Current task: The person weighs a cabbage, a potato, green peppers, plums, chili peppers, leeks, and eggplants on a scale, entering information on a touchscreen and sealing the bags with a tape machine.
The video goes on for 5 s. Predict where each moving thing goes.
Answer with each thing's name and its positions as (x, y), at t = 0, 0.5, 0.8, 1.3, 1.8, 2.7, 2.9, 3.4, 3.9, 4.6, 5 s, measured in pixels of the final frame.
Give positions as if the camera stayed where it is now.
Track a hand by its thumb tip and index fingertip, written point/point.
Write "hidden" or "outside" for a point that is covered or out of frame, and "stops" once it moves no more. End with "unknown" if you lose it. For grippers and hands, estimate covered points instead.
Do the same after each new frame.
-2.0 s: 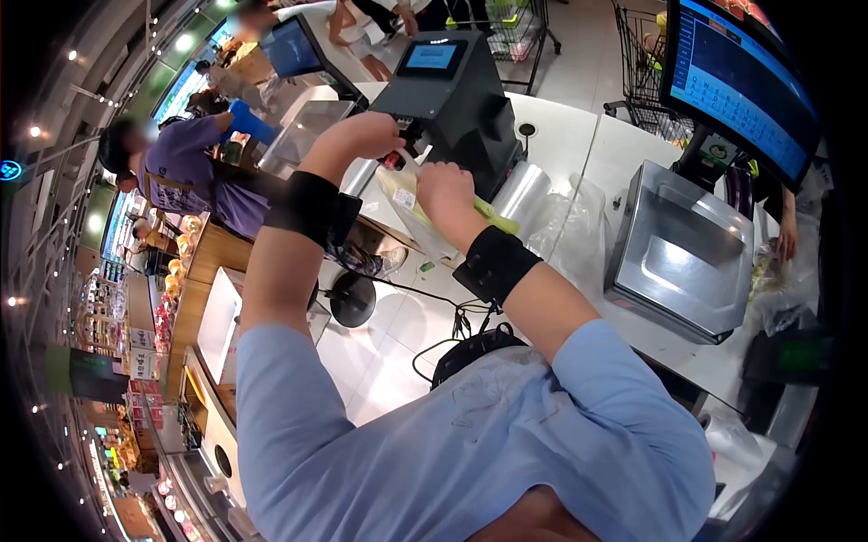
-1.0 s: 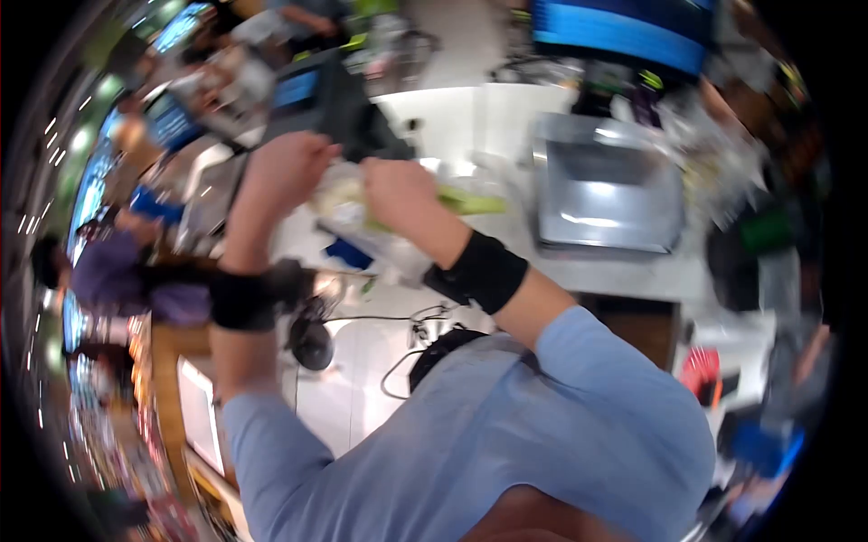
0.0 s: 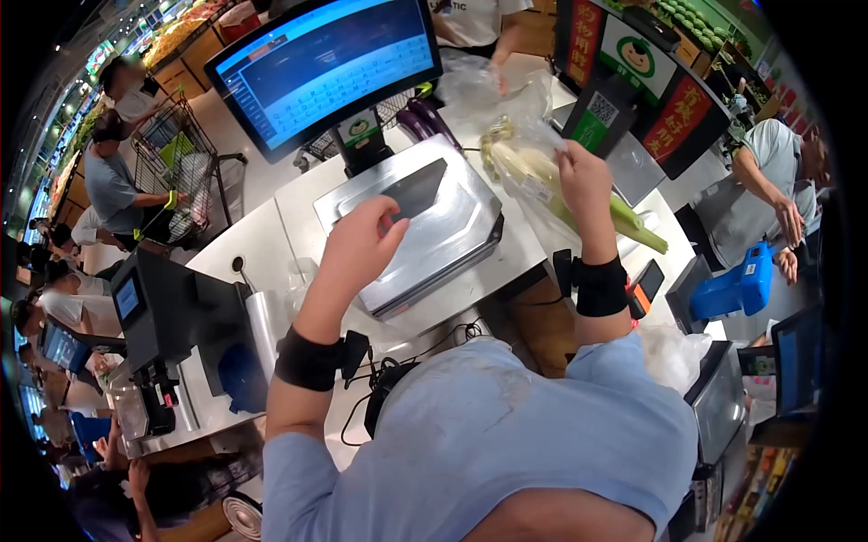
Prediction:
bag of long green stalk vegetables: (553, 187) (514, 197) (505, 202) (502, 204) (503, 197) (508, 235) (510, 250) stops
bag of yellow-green plums: (507, 119) (507, 125) (517, 122) (510, 112) (497, 105) (408, 195) (382, 214) (390, 184) (407, 193) stops
left hand: (404, 221)/(394, 207) (506, 130)/(494, 124) (543, 113)/(517, 119) (513, 61)/(515, 71) (524, 1)/(533, 10) outside/(267, 1) (225, 83)/(246, 90) (309, 77)/(314, 103) (208, 156)/(242, 162) (248, 119)/(247, 101) (276, 281)/(266, 271)
right hand: (559, 148)/(558, 144) (533, 162)/(530, 162) (517, 159)/(518, 164) (529, 182)/(527, 181) (535, 153)/(530, 153) (441, 81)/(447, 86) (409, 103)/(417, 103) (413, 83)/(410, 84) (487, 123)/(494, 58) (547, 220)/(543, 204) (549, 243)/(548, 237)

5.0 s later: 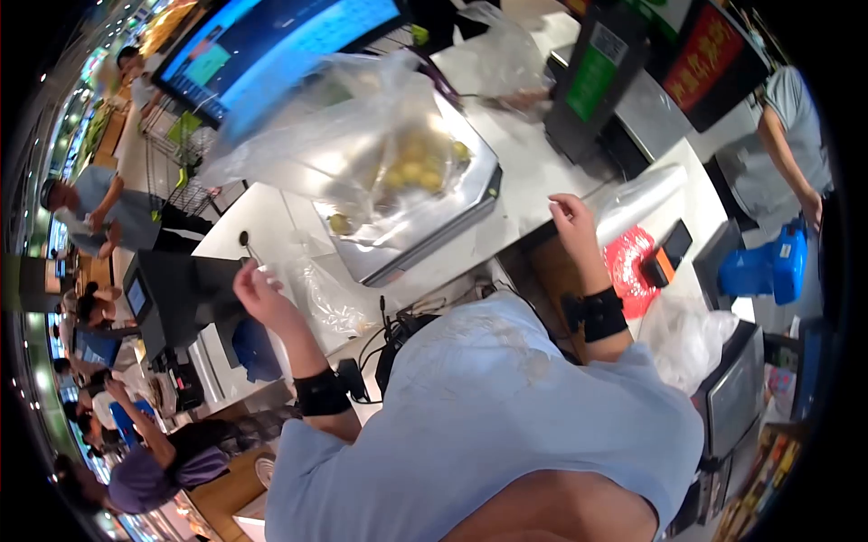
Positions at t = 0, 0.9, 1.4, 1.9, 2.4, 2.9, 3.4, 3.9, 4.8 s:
bag of yellow-green plums: (393, 156) (393, 156) (380, 158) (356, 178) (372, 187) (371, 264) (361, 304) (282, 344) (225, 384)
white price label: hidden (507, 195) (525, 186) (440, 196) (447, 189) (435, 240) hidden hidden hidden
left hand: (255, 265)/(245, 256) (311, 200)/(271, 192) (298, 144)/(302, 134) (332, 125)/(319, 94) (351, 182)/(325, 144) (279, 267)/(267, 234) (256, 288)/(280, 280) (367, 388)/(330, 369) (181, 388)/(180, 402)
right hand: (552, 202)/(551, 195) (510, 188)/(514, 175) (532, 174)/(533, 172) (451, 186)/(450, 174) (427, 212)/(437, 172) (422, 248)/(413, 138) (363, 318)/(299, 266) (301, 350)/(298, 351) (197, 385)/(205, 381)

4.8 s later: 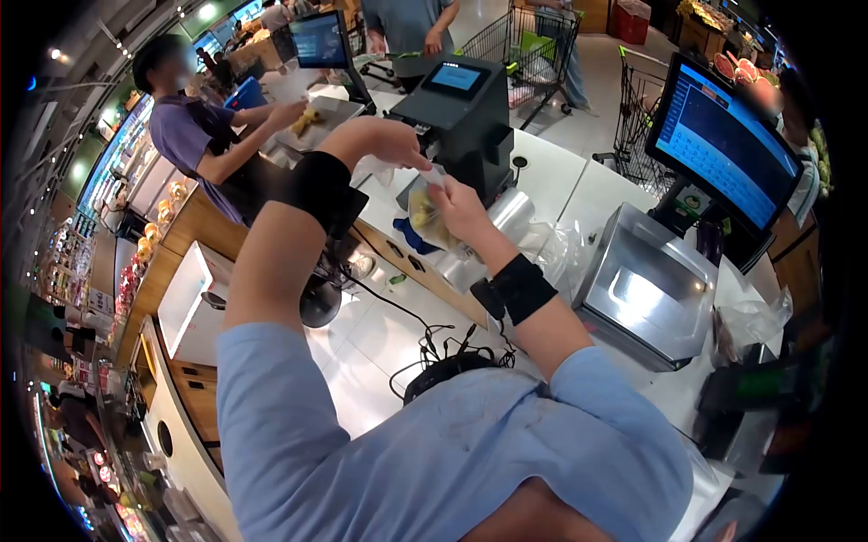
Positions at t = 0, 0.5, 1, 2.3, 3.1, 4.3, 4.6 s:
bag of yellow-green plums: (426, 210) (410, 193) (408, 179) (757, 332) (724, 338) stops
pair of purple eggplants: (709, 241) (709, 241) (709, 241) (709, 241) (709, 241) (711, 248) (747, 268)
clear plastic produce bag: (556, 251) (556, 251) (556, 251) (548, 287) (542, 281) (535, 277) (535, 268)
left hand: (432, 167)/(399, 168) (413, 144)/(392, 145) (410, 142)/(393, 147) (540, 320)/(529, 289) (532, 292)/(526, 288) (514, 304)/(510, 299) (517, 293)/(510, 289)
right hand: (434, 184)/(436, 190) (415, 170)/(419, 174) (413, 172)/(414, 170) (781, 321)/(773, 320) (745, 322)/(746, 332) (705, 253)/(714, 253) (749, 252)/(742, 255)

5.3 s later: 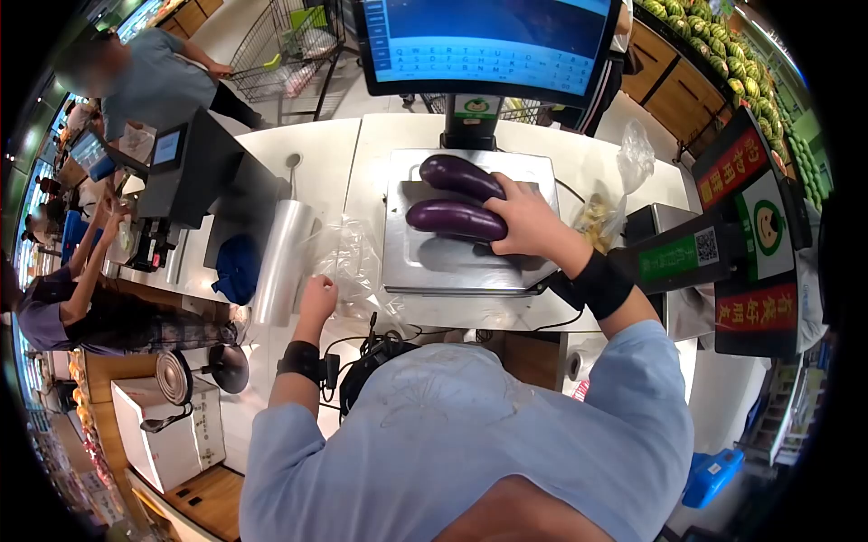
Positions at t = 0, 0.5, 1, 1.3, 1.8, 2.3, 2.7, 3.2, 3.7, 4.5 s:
pair of purple eggplants: (464, 199) (443, 219) (372, 278) stops
clear plastic produce bag: (347, 264) (347, 275) (340, 275) (342, 284) (302, 290) (277, 298) (301, 317) (297, 325) (328, 311) (268, 328)
left hand: (333, 283)/(328, 282) (353, 317)/(341, 308) (354, 321)/(349, 315) (304, 292)/(307, 291) (258, 294)/(265, 299) (257, 311)/(267, 312) (281, 327)/(284, 328) (295, 344)/(295, 343) (280, 331)/(305, 336) (228, 346)/(226, 342)
right hand: (500, 239)/(492, 204) (483, 252)/(477, 204) (414, 340)/(420, 334) (378, 274)/(379, 258) (380, 55)/(386, 40) (306, 310)/(295, 328) (312, 319)/(313, 325) (303, 335)/(301, 337) (379, 245)/(334, 221) (312, 310)/(318, 312)

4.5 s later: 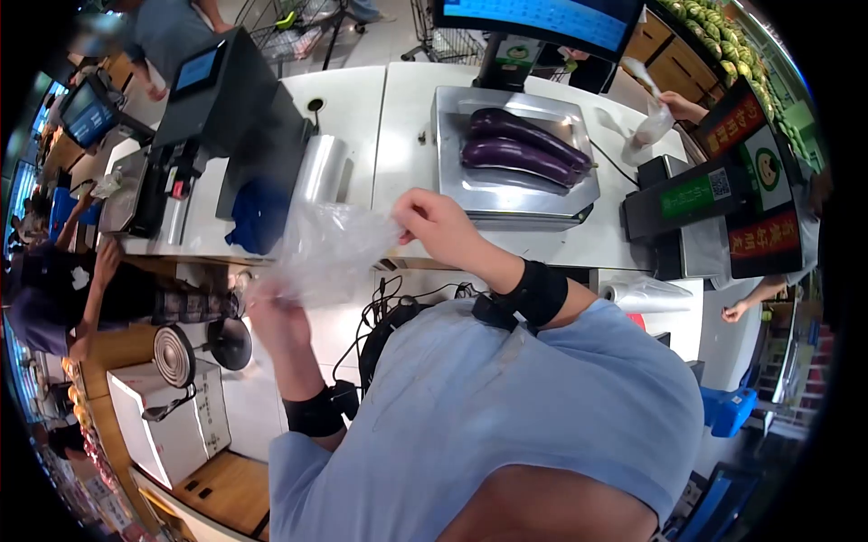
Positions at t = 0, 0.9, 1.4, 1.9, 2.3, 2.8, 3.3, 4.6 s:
pair of purple eggplants: (523, 148) (526, 141) (551, 137) (497, 254) (457, 220) (414, 215) (400, 270) (434, 269)
clear plastic produce bag: (332, 247) (377, 241) (406, 238) (409, 211) (370, 204) (389, 184) (364, 201) (375, 254)
left hand: (274, 277)/(273, 272) (328, 218)/(343, 246) (369, 213)/(369, 229) (389, 196)/(377, 227) (445, 246)/(431, 217) (412, 297)/(414, 283) (386, 204)/(377, 204) (325, 258)/(323, 217)
right hand: (392, 218)/(395, 223) (525, 166)/(511, 108) (566, 150)/(522, 125) (457, 257)/(420, 259) (410, 185)/(379, 209) (430, 161)/(374, 183) (371, 218)/(365, 241) (610, 225)/(617, 218)

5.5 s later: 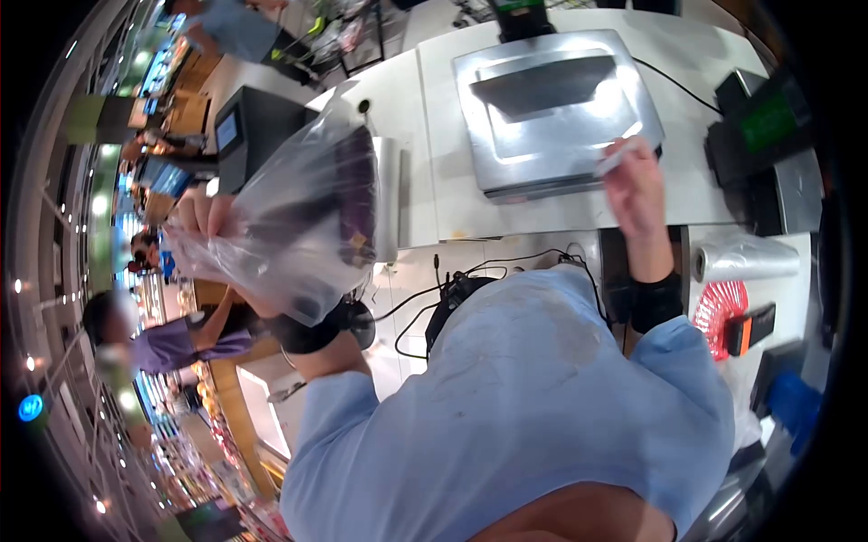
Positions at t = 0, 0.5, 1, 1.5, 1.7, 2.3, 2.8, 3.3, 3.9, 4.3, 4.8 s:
pair of purple eggplants: (332, 203) (333, 244) (323, 267) (327, 323) (331, 311) (327, 297) (356, 326) (315, 314) (312, 239) (333, 196) (326, 215)
clear plastic produce bag: (296, 224) (292, 260) (286, 292) (312, 309) (322, 294) (317, 281) (351, 325) (313, 312) (306, 240) (326, 195) (320, 214)
white price label: (614, 159) (388, 214) (394, 219) hidden hidden hidden hidden (329, 336) hidden hidden hidden
left hand: (165, 224)/(179, 233) (134, 255)/(162, 261) (126, 288)/(150, 288) (233, 211)/(276, 214) (252, 246)/(269, 227) (276, 276)/(283, 278) (329, 332)/(286, 285) (281, 307)/(274, 311) (240, 224)/(225, 248) (242, 212)/(236, 227) (234, 213)/(233, 222)
right hand: (624, 153)/(622, 139) (381, 222)/(382, 196) (361, 179)/(386, 108) (296, 315)/(287, 287) (288, 233)/(290, 254) (296, 266)/(299, 267) (300, 295)/(292, 297) (282, 316)/(288, 310) (256, 237)/(265, 229) (262, 215)/(266, 211) (269, 233)/(273, 213)

